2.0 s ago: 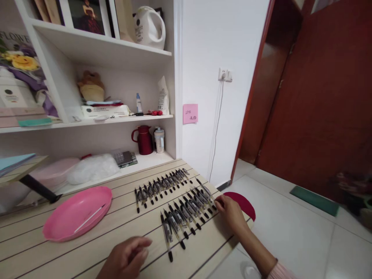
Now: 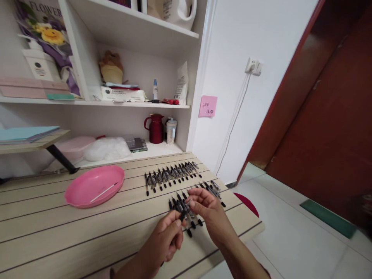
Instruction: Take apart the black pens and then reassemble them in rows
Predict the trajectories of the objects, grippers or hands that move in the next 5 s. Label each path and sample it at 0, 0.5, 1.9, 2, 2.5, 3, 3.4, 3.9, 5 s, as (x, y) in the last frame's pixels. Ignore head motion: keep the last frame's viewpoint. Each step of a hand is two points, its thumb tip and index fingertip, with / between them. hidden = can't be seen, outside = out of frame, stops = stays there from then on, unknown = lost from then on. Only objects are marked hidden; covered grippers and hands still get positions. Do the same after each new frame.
black pen: (177, 223) (179, 224) (177, 221) (177, 220) (178, 221) (178, 220) (178, 219) (179, 213) (177, 216)
clear pen cap with black clip: hidden hidden hidden hidden hidden hidden hidden (213, 183) (185, 199)
left hand: (182, 220)/(185, 226) (184, 223)/(184, 229) (183, 221)/(184, 227) (184, 221)/(183, 228) (182, 220)/(183, 226) (181, 221)/(183, 226) (181, 221)/(182, 227) (180, 214)/(182, 217) (180, 218)/(184, 224)
right hand: (190, 203)/(190, 194) (189, 208)/(190, 197) (186, 209)/(184, 205) (185, 210)/(184, 208) (186, 210)/(181, 206) (186, 209)/(184, 207) (186, 209)/(183, 208) (213, 180)/(212, 179) (182, 201)/(184, 199)

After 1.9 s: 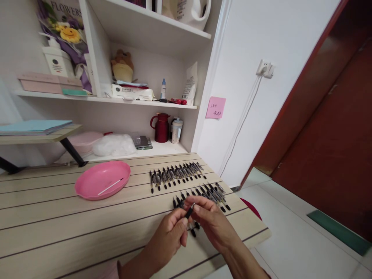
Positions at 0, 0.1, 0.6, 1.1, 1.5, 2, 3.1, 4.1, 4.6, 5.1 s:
black pen: (185, 218) (185, 217) (185, 218) (185, 217) (185, 216) (182, 212) (185, 211) (120, 169) (110, 178) (98, 189)
clear pen cap with black clip: hidden hidden hidden hidden hidden (219, 184) (192, 197) (128, 162) (120, 169) (111, 177)
left hand: (189, 219)/(189, 225) (190, 219)/(189, 226) (188, 218)/(189, 224) (187, 219)/(189, 225) (186, 219)/(187, 225) (185, 212)/(187, 216) (186, 216)/(189, 222) (122, 176)/(122, 174) unknown
right hand: (193, 208)/(190, 204) (192, 209)/(190, 206) (192, 209)/(188, 204) (193, 208)/(190, 206) (192, 208)/(189, 206) (218, 181)/(217, 181) (189, 199)/(191, 198) (223, 223)/(218, 222) (243, 216)/(239, 217) (230, 206)/(230, 208)

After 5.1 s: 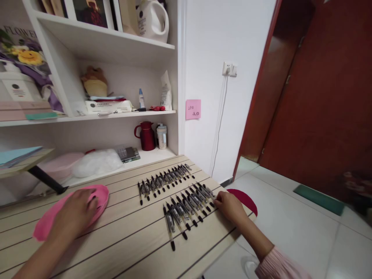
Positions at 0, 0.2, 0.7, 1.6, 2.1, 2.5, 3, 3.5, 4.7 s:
black pen: (210, 195) (208, 191) (170, 221) (168, 231) stops
left hand: (103, 199)/(103, 193) (138, 205)/(141, 198) (173, 207)/(175, 210) (170, 234)/(173, 240) (169, 235)/(172, 242) (168, 238)/(172, 245) (167, 238)/(172, 247) (168, 237)/(172, 245) (164, 234)/(170, 243)
right hand: (217, 202)/(218, 203) (219, 199)/(219, 203) (204, 206)/(205, 208) (185, 207)/(184, 202) (173, 215)/(175, 207) (173, 218)/(172, 209) (173, 222)/(171, 217) (173, 221)/(171, 216) (176, 210)/(173, 207)

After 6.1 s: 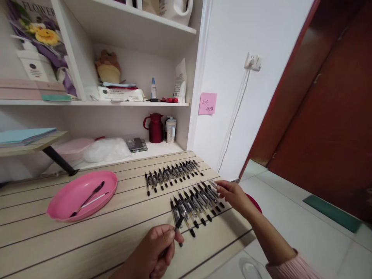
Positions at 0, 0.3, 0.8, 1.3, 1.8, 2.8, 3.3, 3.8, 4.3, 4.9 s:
black pen: (176, 227) (176, 230) (180, 236) (178, 232) (152, 212) (85, 193) (65, 198) (74, 204) stops
black pen: hidden hidden hidden hidden hidden hidden (215, 200) (212, 194) (188, 207) (178, 204)
clear pen cap with black clip: (213, 184) (196, 207) (190, 219) (184, 224) (156, 204) hidden hidden (74, 196) stops
left hand: (176, 230)/(180, 242) (175, 232)/(181, 244) (179, 243)/(184, 252) (176, 241)/(184, 249) (145, 219)/(152, 219) (90, 193)/(88, 190) (73, 196)/(64, 210) (124, 211)/(133, 202) (191, 203)/(190, 201) (180, 204)/(182, 210)
right hand: (216, 188)/(212, 187) (202, 208)/(196, 205) (191, 217)/(188, 218) (181, 225)/(177, 229) (197, 236)/(194, 226) (204, 245)/(202, 253) (221, 214)/(218, 212) (226, 206)/(224, 207) (201, 226)/(202, 228) (222, 199)/(218, 191)

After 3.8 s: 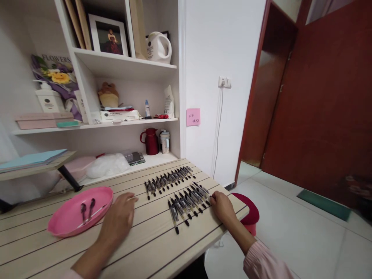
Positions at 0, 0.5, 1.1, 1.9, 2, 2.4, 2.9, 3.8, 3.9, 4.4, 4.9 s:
black pen: (203, 191) (182, 199) (174, 199) (186, 208) (185, 209) (187, 206) (187, 206) (187, 208) (186, 206) (187, 208) (183, 204)
left hand: (132, 207)/(138, 201) (183, 194)/(183, 195) (175, 198)/(178, 204) (187, 210)/(189, 217) (187, 210)/(189, 217) (187, 211)/(190, 218) (187, 211)/(190, 217) (187, 212)/(191, 218) (187, 212)/(190, 217) (187, 214)/(190, 218) (183, 208)/(187, 214)
right hand: (214, 199)/(213, 201) (193, 213)/(193, 216) (212, 195)/(208, 189) (195, 188)/(194, 188) (194, 189)/(193, 189) (193, 192)/(192, 193) (194, 193)/(192, 193) (192, 195)/(191, 196) (192, 194)/(189, 194) (192, 194)/(192, 197) (186, 192)/(185, 196)

